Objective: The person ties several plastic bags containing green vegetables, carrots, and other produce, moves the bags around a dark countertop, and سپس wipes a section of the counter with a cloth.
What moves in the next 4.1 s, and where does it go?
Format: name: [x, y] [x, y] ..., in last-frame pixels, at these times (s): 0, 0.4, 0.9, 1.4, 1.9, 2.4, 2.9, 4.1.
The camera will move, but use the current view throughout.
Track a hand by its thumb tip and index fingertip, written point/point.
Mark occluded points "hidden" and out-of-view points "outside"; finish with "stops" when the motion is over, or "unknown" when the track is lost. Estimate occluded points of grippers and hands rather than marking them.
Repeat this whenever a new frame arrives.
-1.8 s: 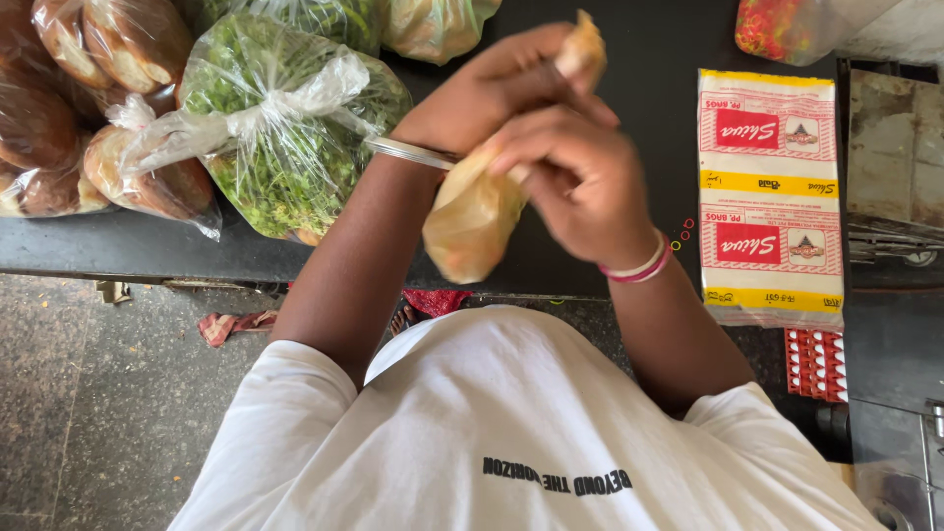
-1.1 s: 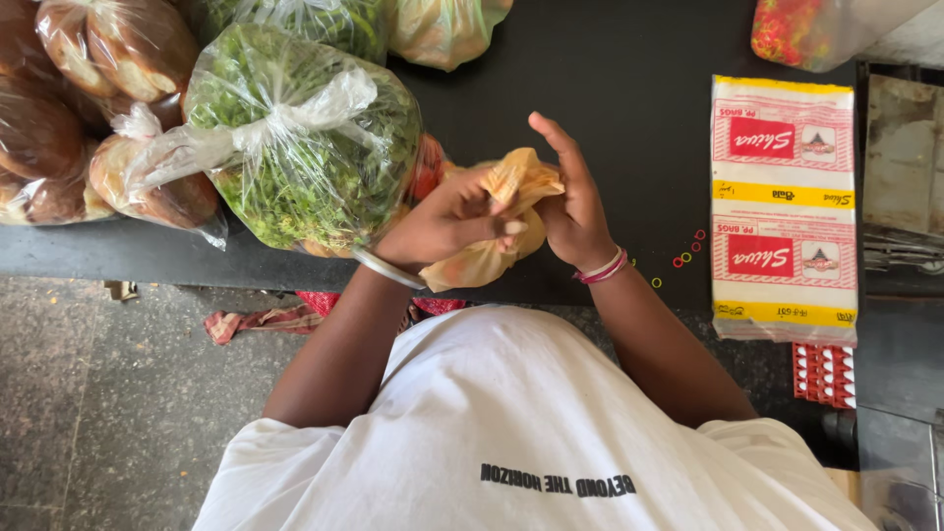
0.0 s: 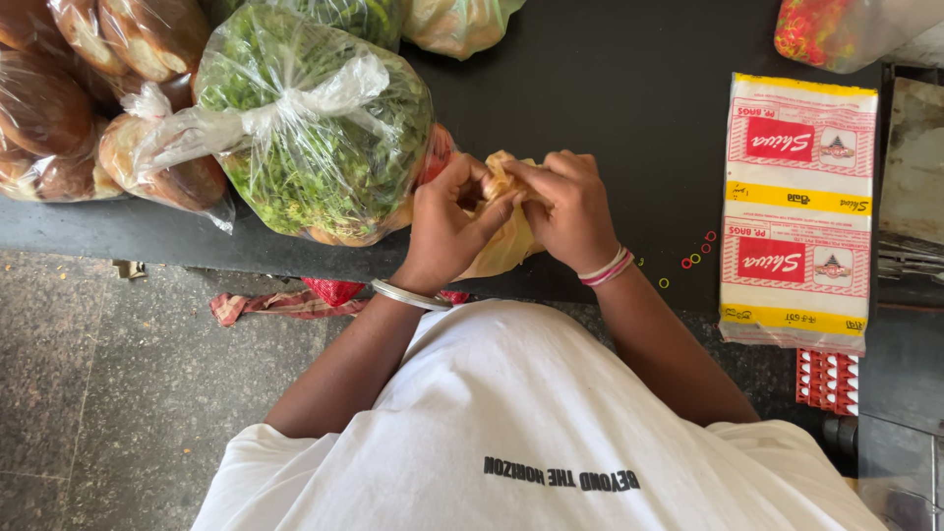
orange plastic bag of produce: [499, 229] [509, 232] [511, 228] [511, 218] [491, 215] [482, 209] [522, 100] [462, 76]
left hand: [507, 196]/[481, 195] [504, 199]/[491, 178] [507, 191]/[492, 182] [477, 166]/[482, 172] [416, 190]/[425, 182] [460, 202]/[472, 179] [444, 213]/[433, 170] [472, 225]/[471, 208]
right hand: [526, 193]/[507, 162] [546, 196]/[507, 182] [535, 221]/[517, 176] [541, 182]/[532, 172] [609, 185]/[604, 180] [500, 272]/[485, 184] [540, 125]/[565, 96] [454, 142]/[444, 67]

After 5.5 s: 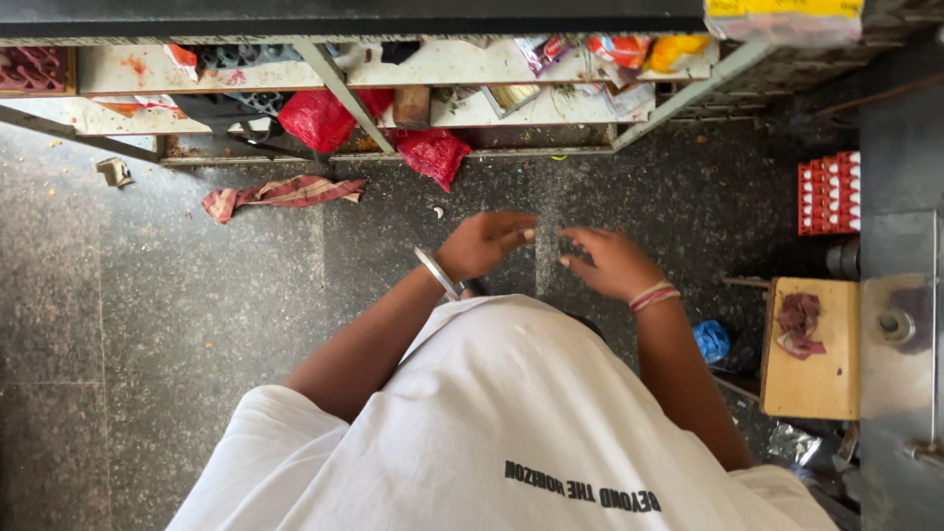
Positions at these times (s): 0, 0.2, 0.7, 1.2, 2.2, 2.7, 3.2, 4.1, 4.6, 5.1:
Shiva packet of plastic bags: [785, 18] [785, 18] [785, 18] [785, 18] [785, 18] [785, 18] [785, 18] outside outside outside
left hand: [528, 239]/[532, 223] [549, 274]/[548, 253] [607, 375]/[600, 345] [614, 381]/[601, 345] [571, 379]/[592, 376] [532, 262]/[562, 274] [551, 200]/[567, 215] outside outside outside
right hand: [561, 262]/[560, 235] [570, 295]/[566, 263] [624, 384]/[616, 355] [625, 385]/[622, 346] [684, 368]/[668, 365] [628, 284]/[622, 272] [728, 158]/[725, 143] outside outside outside

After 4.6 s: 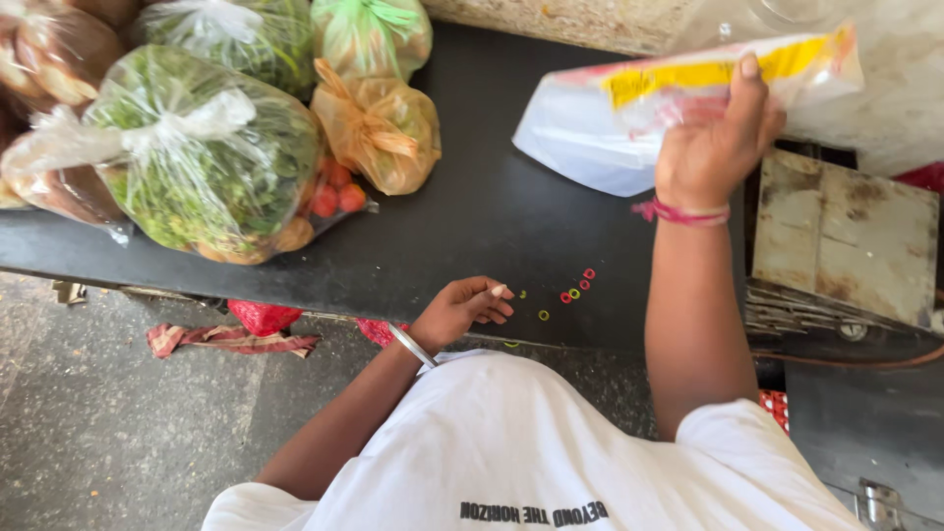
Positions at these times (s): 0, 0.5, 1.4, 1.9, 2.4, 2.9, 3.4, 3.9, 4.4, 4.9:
Shiva packet of plastic bags: [671, 111] [512, 95] [459, 115] stops
small bunch of red and yellow rubber bands: [578, 288] [578, 288] [578, 288] [578, 288] [572, 271] [541, 295] [536, 290] [589, 240] hidden hidden
left hand: [496, 288]/[509, 298] [454, 215]/[473, 228] [501, 269]/[510, 248] [523, 272]/[538, 242] [525, 267]/[538, 237] [519, 271]/[534, 234] [519, 268]/[530, 238] [523, 269]/[531, 237] [521, 262]/[528, 236] [529, 254]/[531, 235]
right hand: [759, 66]/[760, 60] [505, 147]/[489, 168] [583, 248]/[584, 237] [590, 256]/[592, 253] [581, 269]/[583, 252] [530, 299]/[538, 273] [538, 303]/[531, 287] [590, 240]/[588, 234] [724, 99]/[723, 100] [693, 73]/[699, 70]

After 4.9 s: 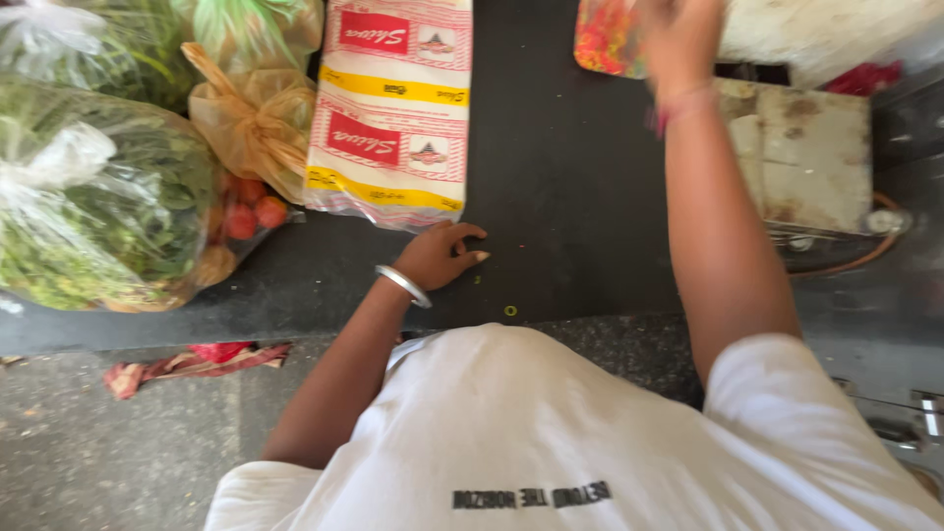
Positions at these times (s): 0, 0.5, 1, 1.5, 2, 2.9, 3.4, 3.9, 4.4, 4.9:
clear plastic jar of rubber bands: [612, 37] [612, 37] [612, 37] [612, 37] [612, 37] [582, 3] outside [404, 9] outside outside
single yellow rubber band: [510, 311] [502, 314] [494, 316] [481, 310] [533, 235] hidden hidden hidden hidden hidden
left hand: [481, 257]/[480, 235] [460, 277]/[478, 248] [452, 297]/[462, 282] [448, 288]/[452, 281] [339, 334]/[326, 326] [423, 191]/[429, 165] [428, 202]/[425, 163] [438, 210]/[432, 180] [430, 208]/[423, 194] [407, 220]/[397, 196]
right hand: [611, 43]/[618, 38] [509, 309]/[507, 299] [491, 327]/[494, 312] [484, 317]/[479, 306] [535, 237]/[526, 207] outside outside outside [549, 270]/[569, 244] [460, 254]/[458, 226]

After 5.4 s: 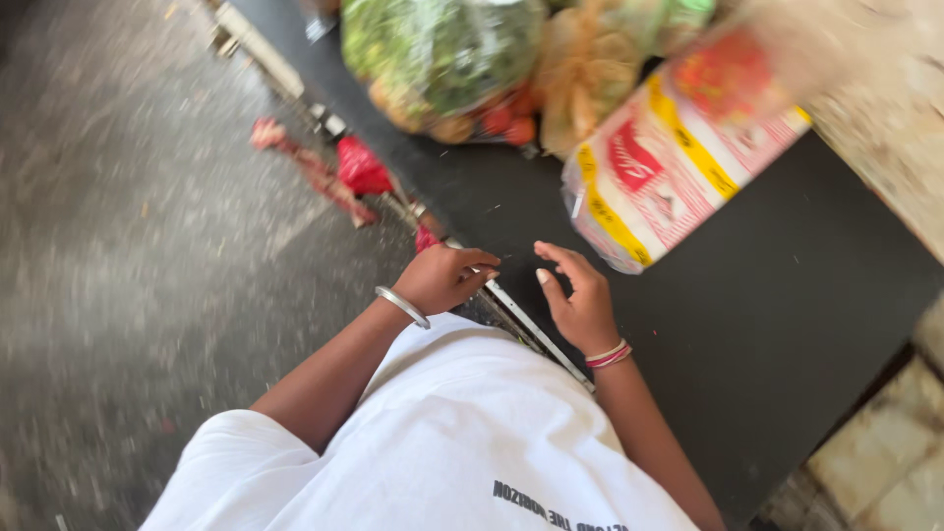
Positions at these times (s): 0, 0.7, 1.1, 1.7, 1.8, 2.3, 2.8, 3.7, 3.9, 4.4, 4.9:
red striped cloth: [313, 170] [313, 170] [313, 170] [313, 170] [313, 170] [301, 162] [239, 173] [349, 196] [399, 223] [531, 351] [751, 220]
left hand: [490, 279]/[495, 264] [279, 277]/[290, 251] [176, 183]/[185, 163] [206, 165]/[196, 170] [224, 169]/[212, 169] [247, 235]/[237, 234] [214, 214]/[226, 218] [299, 233]/[308, 193] [361, 251]/[376, 242] [560, 312]/[569, 301] [509, 276]/[505, 233]
right hand: [541, 273]/[539, 245] [355, 257]/[345, 239] [224, 162]/[219, 151] [261, 159]/[262, 159] [265, 154]/[273, 154] [251, 141]/[252, 139] [180, 161]/[183, 143] [273, 203]/[280, 174] [306, 240]/[315, 210] [537, 308]/[581, 280] [793, 174]/[826, 157]

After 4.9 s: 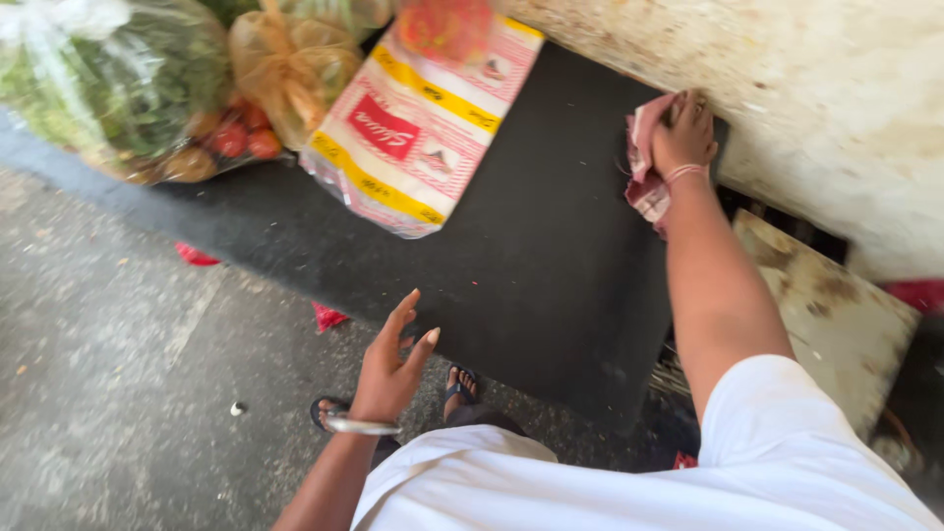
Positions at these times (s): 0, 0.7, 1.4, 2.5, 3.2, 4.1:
red striped cloth: [652, 159] [470, 334] [673, 294] [626, 287] [568, 322] [143, 308]
left hand: [436, 335]/[415, 292] [375, 368]/[363, 327] [397, 378]/[390, 342] [473, 337]/[456, 288] [313, 451]/[298, 418] [177, 439]/[173, 419]
right hand: [660, 111]/[682, 84] [409, 351]/[403, 345] [702, 282]/[707, 260] [631, 279]/[621, 257] [566, 311]/[566, 295] [77, 305]/[50, 301]

